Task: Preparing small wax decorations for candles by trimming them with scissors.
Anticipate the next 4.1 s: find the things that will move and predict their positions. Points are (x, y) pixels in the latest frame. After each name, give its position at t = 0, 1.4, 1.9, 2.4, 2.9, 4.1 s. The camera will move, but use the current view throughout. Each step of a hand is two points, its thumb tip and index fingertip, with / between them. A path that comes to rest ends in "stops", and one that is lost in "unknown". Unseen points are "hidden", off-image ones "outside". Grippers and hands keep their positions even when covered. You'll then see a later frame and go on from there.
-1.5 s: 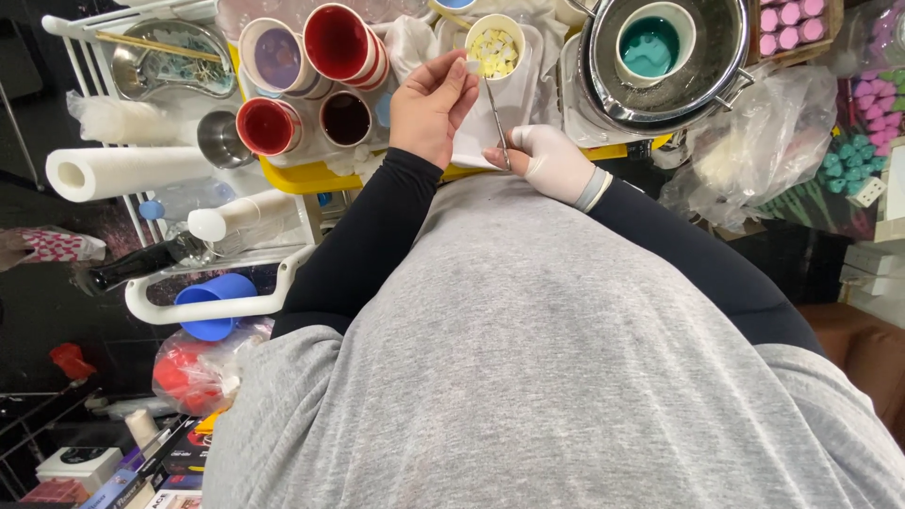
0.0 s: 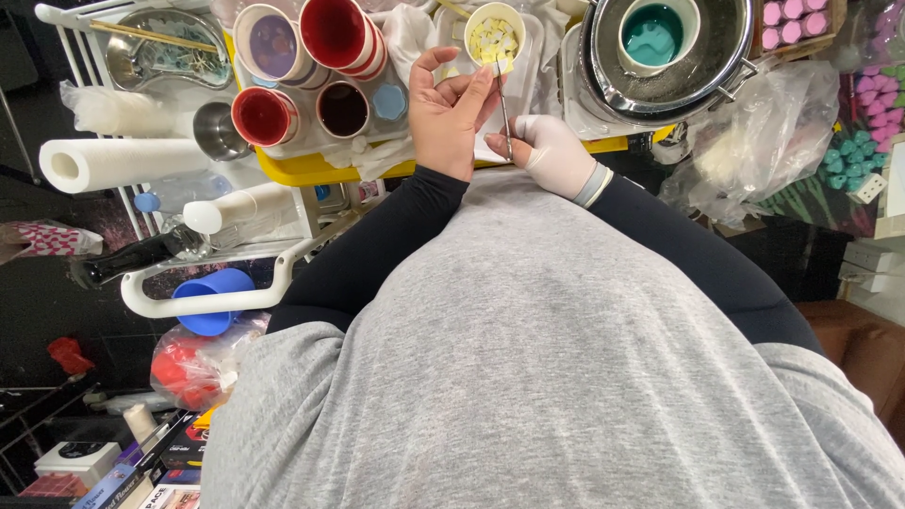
small metal scissors: (505, 119) (514, 101) (508, 113) (503, 114) stops
left hand: (483, 75)/(455, 52) (452, 67)/(450, 53) (458, 89)/(446, 70) (469, 91)/(450, 80) (466, 75)/(456, 70) (479, 75)/(485, 82)

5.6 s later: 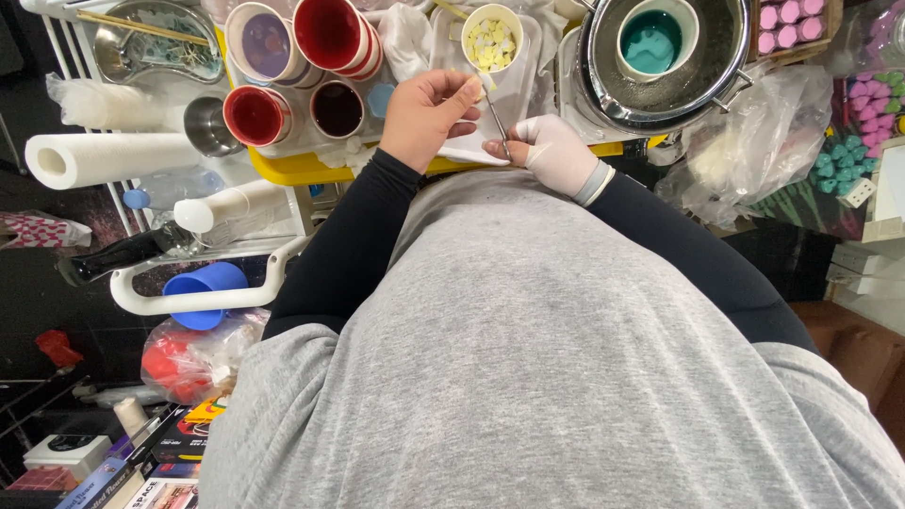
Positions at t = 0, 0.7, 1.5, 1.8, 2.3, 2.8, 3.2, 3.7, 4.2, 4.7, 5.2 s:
small metal scissors: (498, 122) (510, 109) (495, 119) (497, 120) (498, 109) (499, 100) (500, 97) (502, 98) (493, 122) stops
small pale wax decoration: (486, 83) (464, 91) (469, 64) (482, 74) (487, 65) (488, 53) hidden hidden hidden hidden hidden
small pale wax decoration: hidden hidden hidden hidden hidden hidden hidden hidden (474, 58) (488, 72) (490, 73)
left hand: (473, 83)/(476, 92) (452, 82)/(464, 81) (459, 63)/(466, 77) (475, 67)/(481, 81) (480, 64)/(484, 77) (482, 48)/(485, 63) (484, 44)/(481, 60) (457, 35)/(471, 15) (458, 64)/(467, 59) (473, 77)/(482, 75) (474, 75)/(480, 76)
right hand: (488, 150)/(505, 166) (491, 136)/(491, 145) (483, 148)/(502, 167) (483, 147)/(499, 165) (485, 138)/(503, 160) (484, 120)/(508, 149) (487, 117)/(500, 143) (488, 127)/(506, 156) (479, 150)/(496, 161) stops

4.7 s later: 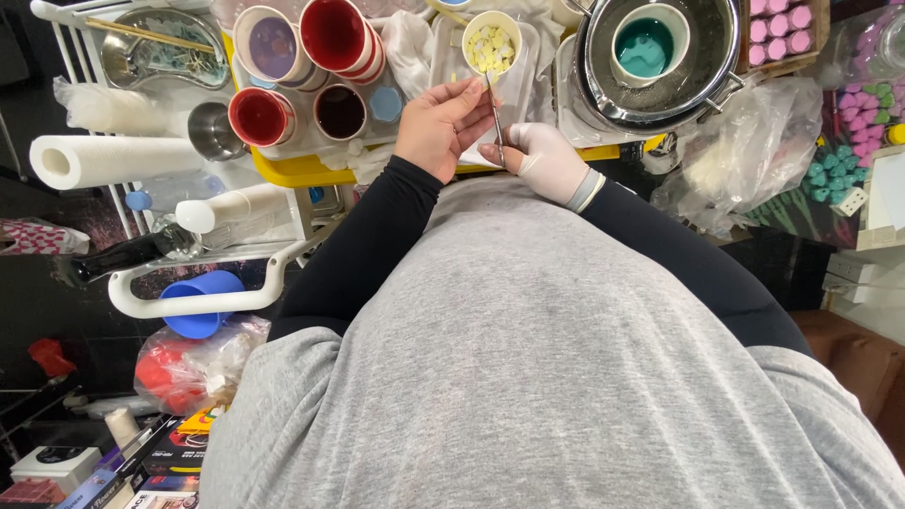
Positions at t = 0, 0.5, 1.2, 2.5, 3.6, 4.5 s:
small pale wax decoration: (488, 79) (489, 79) (485, 79) hidden (467, 66) (496, 74)
left hand: (473, 84)/(482, 81) (473, 82)/(480, 82) (472, 78)/(479, 79) (449, 61)/(447, 38) (460, 72)/(460, 66) (480, 82)/(484, 83)

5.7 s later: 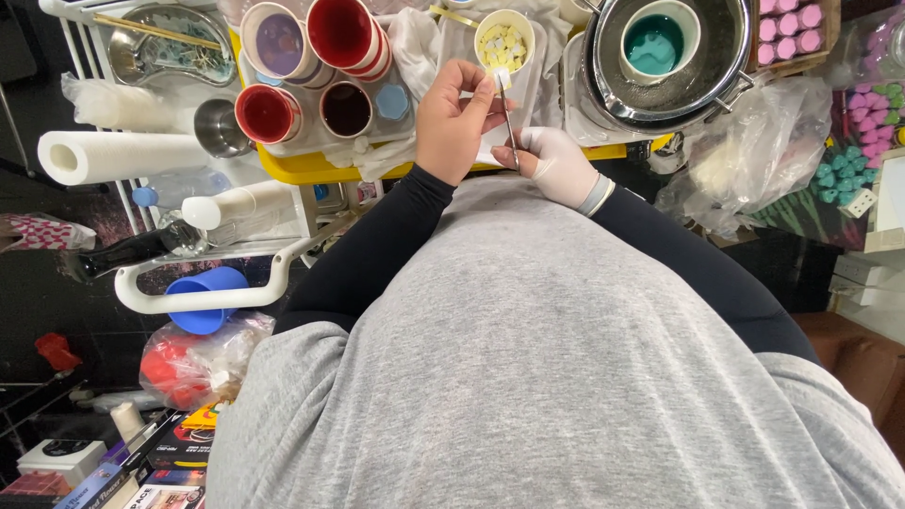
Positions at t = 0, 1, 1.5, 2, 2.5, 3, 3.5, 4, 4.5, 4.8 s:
small metal scissors: (509, 124) (510, 106) (513, 100) (507, 113) (501, 120) (510, 117) (508, 115) (507, 116) (508, 107) (508, 102)
small pale wax decoration: (501, 78) (500, 65) (505, 61) (503, 71) (473, 53) (487, 59) (486, 64) (496, 73) (494, 66) (496, 57)
left hand: (490, 82)/(487, 87) (491, 71)/(488, 73) (494, 60)/(491, 67) (493, 65)/(486, 67) (467, 51)/(475, 35) (472, 52)/(481, 57) (472, 58)/(481, 67) (485, 66)/(490, 80) (489, 58)/(492, 75) (493, 46)/(493, 60)
right hand: (497, 155)/(502, 163) (499, 132)/(518, 157) (500, 125)/(521, 149) (504, 137)/(518, 160) (498, 155)/(512, 170) (501, 147)/(520, 167) (499, 149)/(522, 168) (498, 147)/(521, 166) (498, 139)/(512, 159) (497, 122)/(514, 148)

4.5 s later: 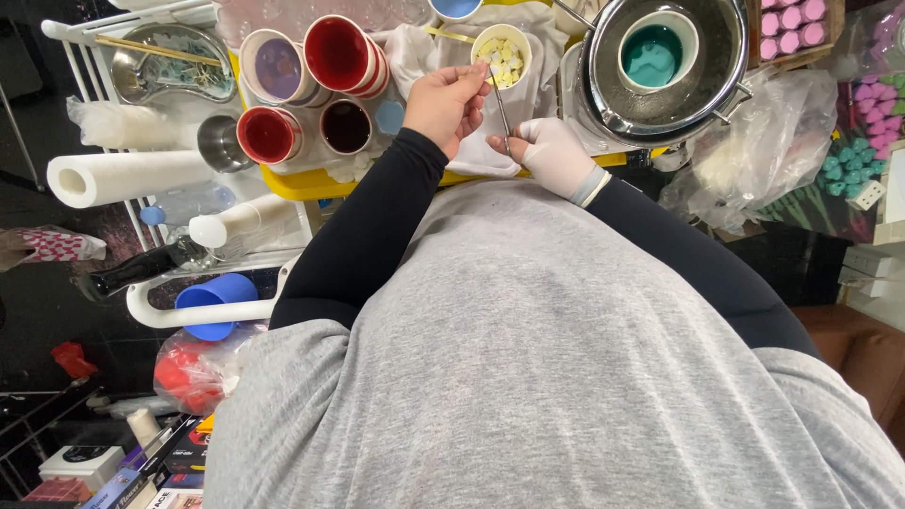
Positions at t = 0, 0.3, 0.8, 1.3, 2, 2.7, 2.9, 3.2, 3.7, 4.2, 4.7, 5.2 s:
small metal scissors: (502, 110) (502, 105) (510, 108) (518, 103) (532, 115) (517, 121) (514, 120) (516, 120) (518, 118) stops
left hand: (482, 63)/(486, 79) (487, 51)/(487, 65) (487, 48)/(488, 54) (472, 64)/(481, 29) (486, 76)/(495, 68) (489, 71)/(473, 31) (485, 69)/(461, 34) (490, 76)/(466, 45) (496, 77)/(470, 48) stops
right hand: (493, 143)/(508, 162) (492, 125)/(509, 151) (497, 125)/(508, 147) (506, 132)/(524, 153) (521, 142)/(523, 157) (504, 152)/(518, 170) (504, 152)/(517, 171) (504, 151)/(520, 170) (504, 146)/(519, 168) stops

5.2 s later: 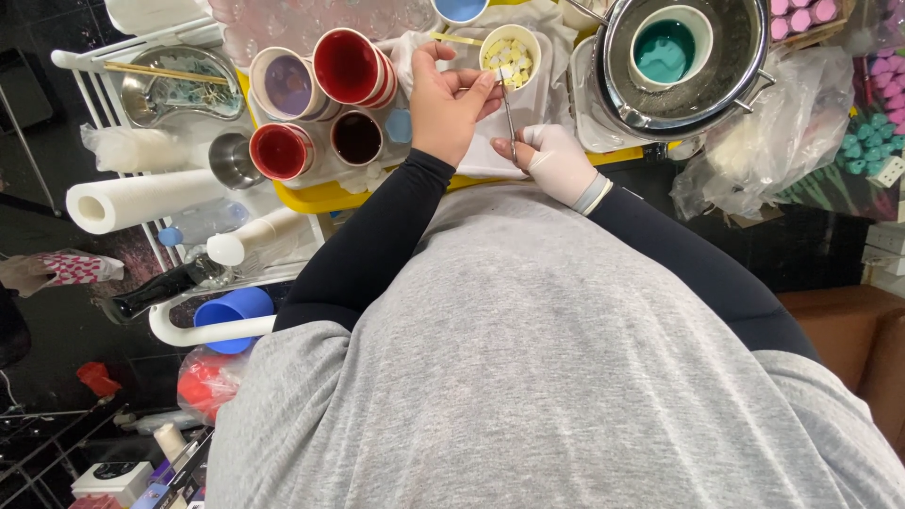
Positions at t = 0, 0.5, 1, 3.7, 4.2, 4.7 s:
left hand: (486, 75)/(456, 53) (489, 72)/(459, 52) (488, 62)/(471, 44) (438, 141)/(438, 133) (449, 121)/(445, 112) (419, 119)/(408, 97)

